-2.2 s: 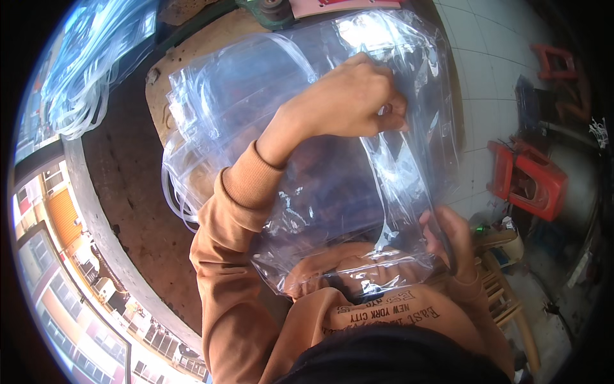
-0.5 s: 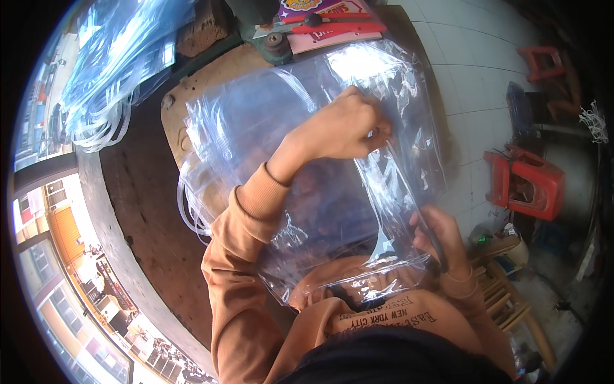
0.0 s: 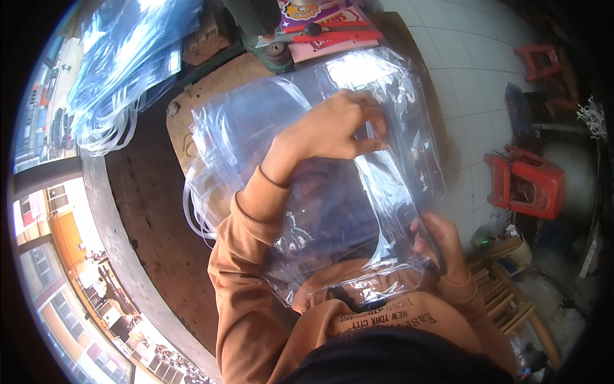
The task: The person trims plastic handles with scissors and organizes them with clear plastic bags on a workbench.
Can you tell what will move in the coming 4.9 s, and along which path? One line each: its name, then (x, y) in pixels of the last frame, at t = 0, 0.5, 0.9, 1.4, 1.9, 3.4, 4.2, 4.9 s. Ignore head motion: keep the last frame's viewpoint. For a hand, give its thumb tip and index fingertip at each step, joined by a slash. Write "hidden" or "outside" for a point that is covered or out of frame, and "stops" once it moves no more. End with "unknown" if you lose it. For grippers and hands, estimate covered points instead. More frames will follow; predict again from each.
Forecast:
dark metal scissors: (419, 219) (416, 218) (416, 215) (418, 217) (416, 214) (433, 112) stops
clear plastic bag with handles: (326, 200) (323, 198) (323, 197) (326, 197) (324, 195) (329, 190) (327, 173) (316, 177)
thin clear plastic strip: hidden hidden hidden hidden hidden hidden (395, 178) (393, 163)
left hand: (382, 145)/(375, 136) (373, 135)/(368, 128) (375, 135)/(369, 128) (375, 133)/(367, 127) (375, 135)/(368, 128) (370, 140)/(361, 132) (385, 211)/(394, 196) (370, 209)/(397, 191)
right hand: (402, 251)/(413, 229) (406, 246)/(411, 229) (406, 245)/(412, 227) (403, 247)/(413, 226) (403, 242)/(411, 223) (441, 137)/(444, 126) (404, 188)/(403, 183) (391, 145)/(395, 142)

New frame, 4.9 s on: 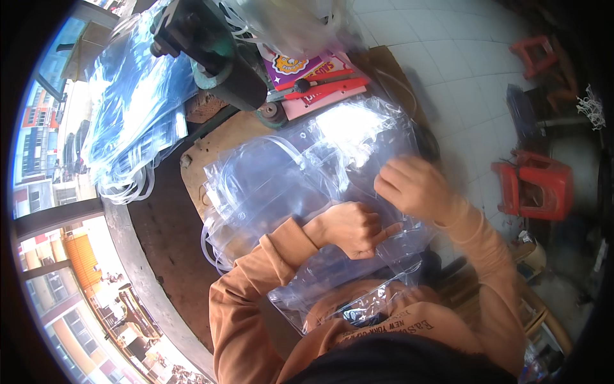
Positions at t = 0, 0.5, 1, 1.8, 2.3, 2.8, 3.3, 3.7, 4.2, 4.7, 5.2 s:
clear plastic bag with handles: (321, 216) (324, 213) (326, 208) (328, 226) (327, 225) (337, 255) (333, 214) (338, 228) (329, 198) (326, 193) (326, 193)
thin clear plastic strip: (388, 204) (395, 72) (552, 154) hidden hidden hidden hidden hidden hidden hidden hidden
left hand: (372, 242)/(397, 224) (371, 240)/(402, 222) (373, 240)/(404, 224) (384, 242)/(387, 206) (382, 251)/(385, 205) (379, 265)/(313, 253) (278, 139)/(242, 147) (242, 105)/(236, 127) (182, 139)/(206, 150) (170, 165)/(182, 154) (174, 186)/(192, 192)
right hand: (386, 187)/(389, 184) (428, 22)/(437, 26) (552, 166)/(556, 167) (409, 234)/(411, 222) (403, 239)/(408, 228) (462, 278)/(428, 255) (417, 156)/(430, 127) (321, 132)/(337, 122) (249, 187)/(259, 177) (267, 186)/(268, 178) (272, 199)/(257, 168)

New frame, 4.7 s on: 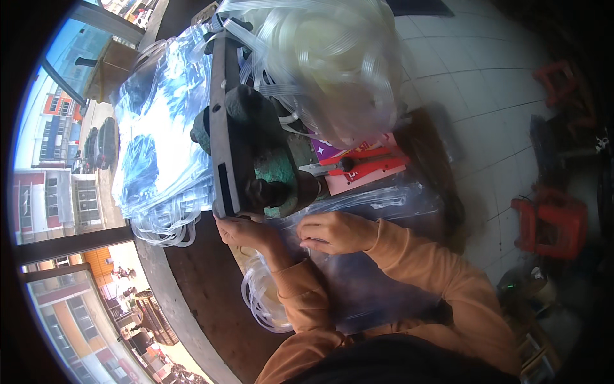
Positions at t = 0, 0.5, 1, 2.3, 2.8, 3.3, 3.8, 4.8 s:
left hand: (210, 213)/(221, 203) (213, 234)/(231, 240) (216, 226)/(234, 231) (211, 210)/(226, 218) (214, 202)/(232, 225) (207, 213)/(231, 226) (225, 202)/(221, 209) (231, 206)/(222, 205)
right hand: (305, 245)/(306, 238) (307, 252)/(295, 226) (309, 257)/(289, 220) (356, 277)/(352, 247) unknown

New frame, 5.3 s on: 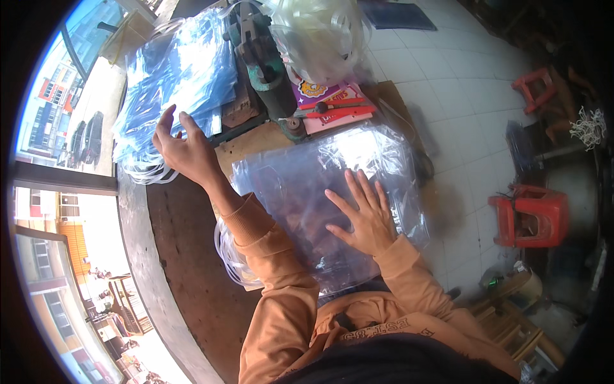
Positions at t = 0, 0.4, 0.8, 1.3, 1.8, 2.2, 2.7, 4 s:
clear plastic bag with handles: (176, 88) (176, 88) (167, 89) (168, 93) (101, 257) (322, 244) (379, 215) (371, 203)
left hand: (183, 113)/(174, 109) (212, 73)/(197, 69) (190, 68)/(179, 73) (158, 70)/(161, 74) (71, 341)/(60, 310) (418, 247)/(416, 237) (357, 184)/(362, 150) (316, 127)/(326, 122)

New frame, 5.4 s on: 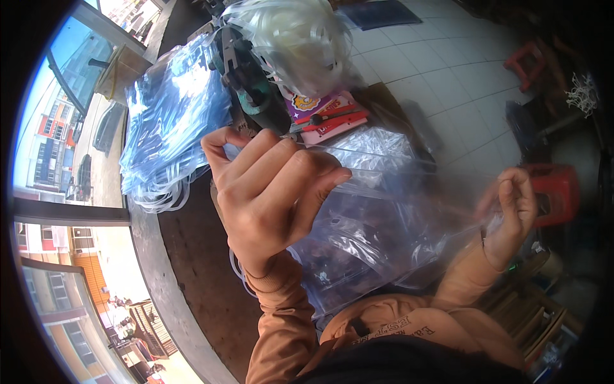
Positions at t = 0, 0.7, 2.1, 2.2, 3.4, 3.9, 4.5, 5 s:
clear plastic bag with handles: (369, 216) (367, 212) (368, 211) (370, 211) (359, 229) (358, 232) (366, 230) (132, 165)
left hand: (342, 175)/(310, 165) (307, 174)/(277, 167) (306, 184)/(286, 168) (310, 184)/(292, 169) (296, 202)/(271, 184) (287, 202)/(263, 181) (255, 185)/(246, 177) (91, 343)/(87, 317)
right hand: (509, 175)/(500, 176) (515, 162)/(507, 158) (507, 162)/(504, 152) (504, 161)/(503, 151) (432, 180)/(432, 172) (437, 187)/(439, 175) (471, 175)/(476, 171) (441, 182)/(444, 170)

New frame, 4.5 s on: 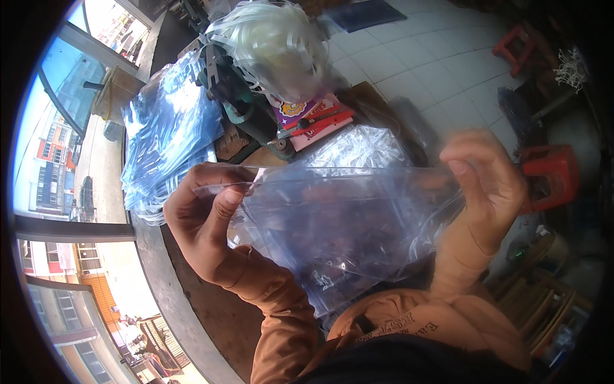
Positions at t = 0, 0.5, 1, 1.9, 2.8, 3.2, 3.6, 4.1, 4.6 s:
dark metal scissors: hidden hidden (409, 162) (406, 272) (403, 274) (403, 274) (401, 272) stops
clear plastic bag with handles: (345, 221) (131, 182) (269, 238) (292, 242) stops
left hand: (239, 189)/(233, 182) (100, 351)/(95, 327) (330, 290)/(322, 280) (354, 279)/(374, 261) stops
right hand: (449, 158)/(453, 154) (431, 173)/(433, 160) (410, 171)/(410, 149) (416, 311)/(409, 288) (411, 311)/(405, 287) (413, 314)/(406, 287) (411, 312)/(404, 285) stops

